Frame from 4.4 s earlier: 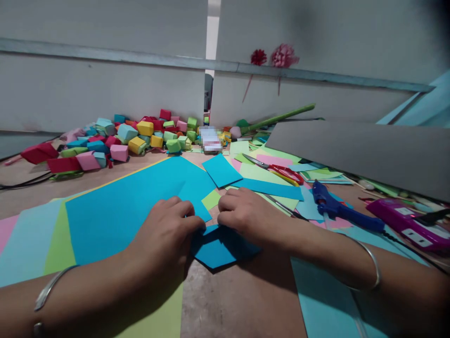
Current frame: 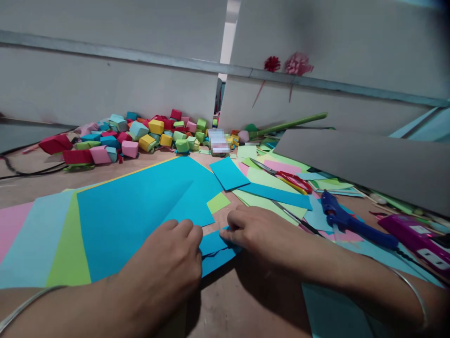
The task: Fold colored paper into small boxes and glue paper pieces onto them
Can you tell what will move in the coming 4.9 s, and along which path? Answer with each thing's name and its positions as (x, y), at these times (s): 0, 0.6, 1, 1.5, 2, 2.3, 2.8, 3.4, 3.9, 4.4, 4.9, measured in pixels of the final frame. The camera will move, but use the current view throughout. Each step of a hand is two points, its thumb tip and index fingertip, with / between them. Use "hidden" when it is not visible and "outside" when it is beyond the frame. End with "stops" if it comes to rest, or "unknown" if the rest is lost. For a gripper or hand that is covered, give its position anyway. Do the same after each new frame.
blue origami paper box: (215, 252) (205, 251) (216, 191) (212, 217) (213, 243) (213, 251) (214, 256) (217, 262) (218, 252) (219, 245) (228, 249)
left hand: (189, 257)/(189, 261) (161, 273)/(161, 288) (237, 249)/(222, 247) (208, 232)/(207, 217) (219, 212)/(217, 200) (216, 212)/(211, 204) (214, 221)/(213, 217) (210, 230)/(216, 204) (205, 228)/(208, 221) (216, 219)/(220, 217) (224, 219)/(216, 218)
right hand: (245, 256)/(229, 242) (244, 245)/(235, 247) (241, 208)/(243, 220) (225, 220)/(229, 214) (225, 222)/(230, 224) (226, 228)/(229, 233) (222, 231)/(223, 239) (221, 233)/(223, 244) (226, 219)/(222, 224) (224, 219)/(230, 223) (226, 217)/(222, 220)

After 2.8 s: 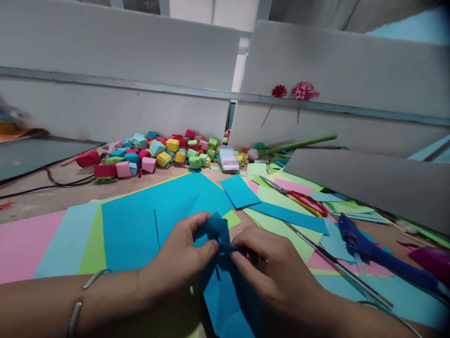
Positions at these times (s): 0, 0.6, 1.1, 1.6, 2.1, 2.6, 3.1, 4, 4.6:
blue origami paper box: (226, 277) (230, 284) (230, 273) (232, 266) (241, 271) (246, 288) (242, 269) (231, 276) (235, 281)
left hand: (227, 241)/(226, 237) (223, 250)/(229, 223) (218, 247)/(221, 240) (229, 239)/(232, 236) (237, 240)/(229, 237) (238, 247)/(230, 241) (252, 304)/(235, 249) (226, 251)/(231, 252) (227, 252)/(232, 249)
right hand: (235, 252)/(236, 260) (234, 253)/(235, 265) (238, 239)/(234, 245) (236, 239)/(242, 243) (239, 237)/(235, 240) (244, 245)/(236, 252) (247, 250)/(243, 254) (244, 253)/(240, 250) (246, 250)/(237, 254)

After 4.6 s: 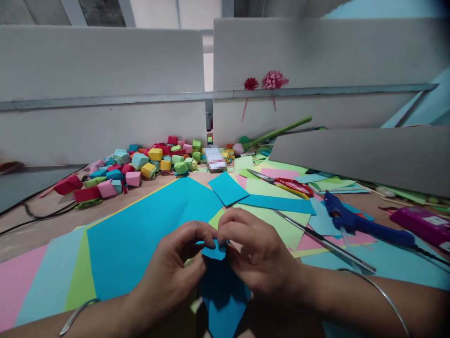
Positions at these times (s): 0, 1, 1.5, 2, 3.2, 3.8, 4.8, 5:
blue origami paper box: (221, 282) (218, 291) (215, 293) (209, 294) (208, 307) (209, 286) (213, 225) (209, 225)
left hand: (212, 254)/(215, 250) (206, 260)/(218, 249) (213, 254)/(221, 257) (212, 251)/(219, 251) (212, 231)/(227, 263) (217, 224)/(244, 266) (205, 243)/(212, 223) (208, 230)/(206, 223)
right hand: (231, 248)/(221, 254) (230, 247)/(225, 257) (223, 251)/(226, 269) (224, 256)/(221, 265) (223, 252)/(226, 268) (227, 243)/(223, 253) (225, 229)/(232, 234) (221, 235)/(222, 226)

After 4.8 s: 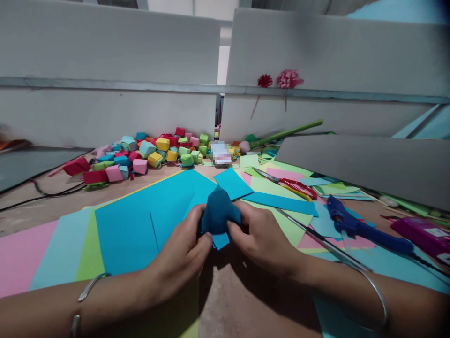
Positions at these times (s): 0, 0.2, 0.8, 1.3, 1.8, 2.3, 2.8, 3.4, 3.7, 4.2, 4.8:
blue origami paper box: (219, 216) (216, 215) (210, 234) (216, 244) (218, 233) (219, 234) (223, 231) (227, 239) (231, 238) stops
left hand: (211, 232)/(218, 214) (215, 220)/(213, 213) (212, 223)/(211, 222) (203, 247)/(226, 237) (209, 234)/(207, 225) (203, 236)/(211, 233) (220, 228)/(223, 229) (221, 219)/(228, 231) (224, 226)/(235, 241) (221, 221)/(236, 234) (223, 225)/(235, 235)
right hand: (230, 221)/(237, 226) (227, 226)/(228, 217) (227, 236)/(227, 237) (232, 241)/(226, 230) (235, 231)/(235, 237) (230, 234)/(231, 242) (233, 232)/(232, 236) (235, 225)/(221, 228) (236, 226)/(242, 229) (238, 224)/(239, 227) (254, 231)/(232, 236)

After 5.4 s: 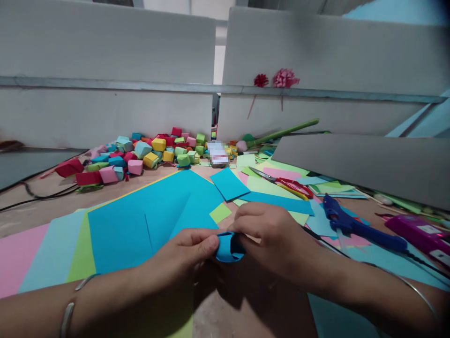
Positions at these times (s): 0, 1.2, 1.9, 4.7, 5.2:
blue origami paper box: (229, 248) (225, 259) (224, 261) (152, 174) (152, 174)
light green paper sheet: (271, 192) (271, 192) (271, 192) (270, 204) (277, 197)
left hand: (223, 237)/(229, 257) (228, 269)/(218, 276) (239, 277)/(222, 285) unknown
right hand: (236, 229)/(231, 243) (227, 262)/(227, 261) (230, 273)/(235, 272) (264, 225)/(268, 221) (303, 187)/(297, 198)

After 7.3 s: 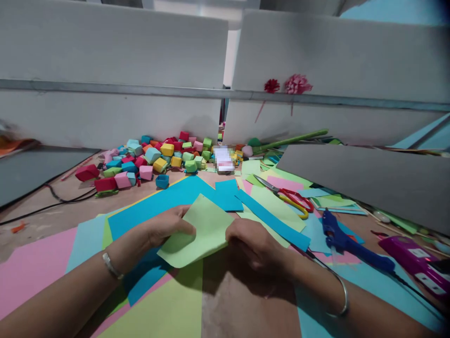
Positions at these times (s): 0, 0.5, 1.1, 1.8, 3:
light green paper sheet: (199, 232) (216, 234) (219, 231) (215, 230) (212, 216)
left hand: (197, 236)/(207, 221) (222, 246)/(232, 230) (221, 227)/(219, 237) (212, 213)/(214, 217) (203, 205)/(201, 207)
right hand: (235, 240)/(230, 247) (241, 218)/(239, 224) (239, 221)/(236, 220) (237, 227)/(232, 224) (246, 219)/(246, 224)

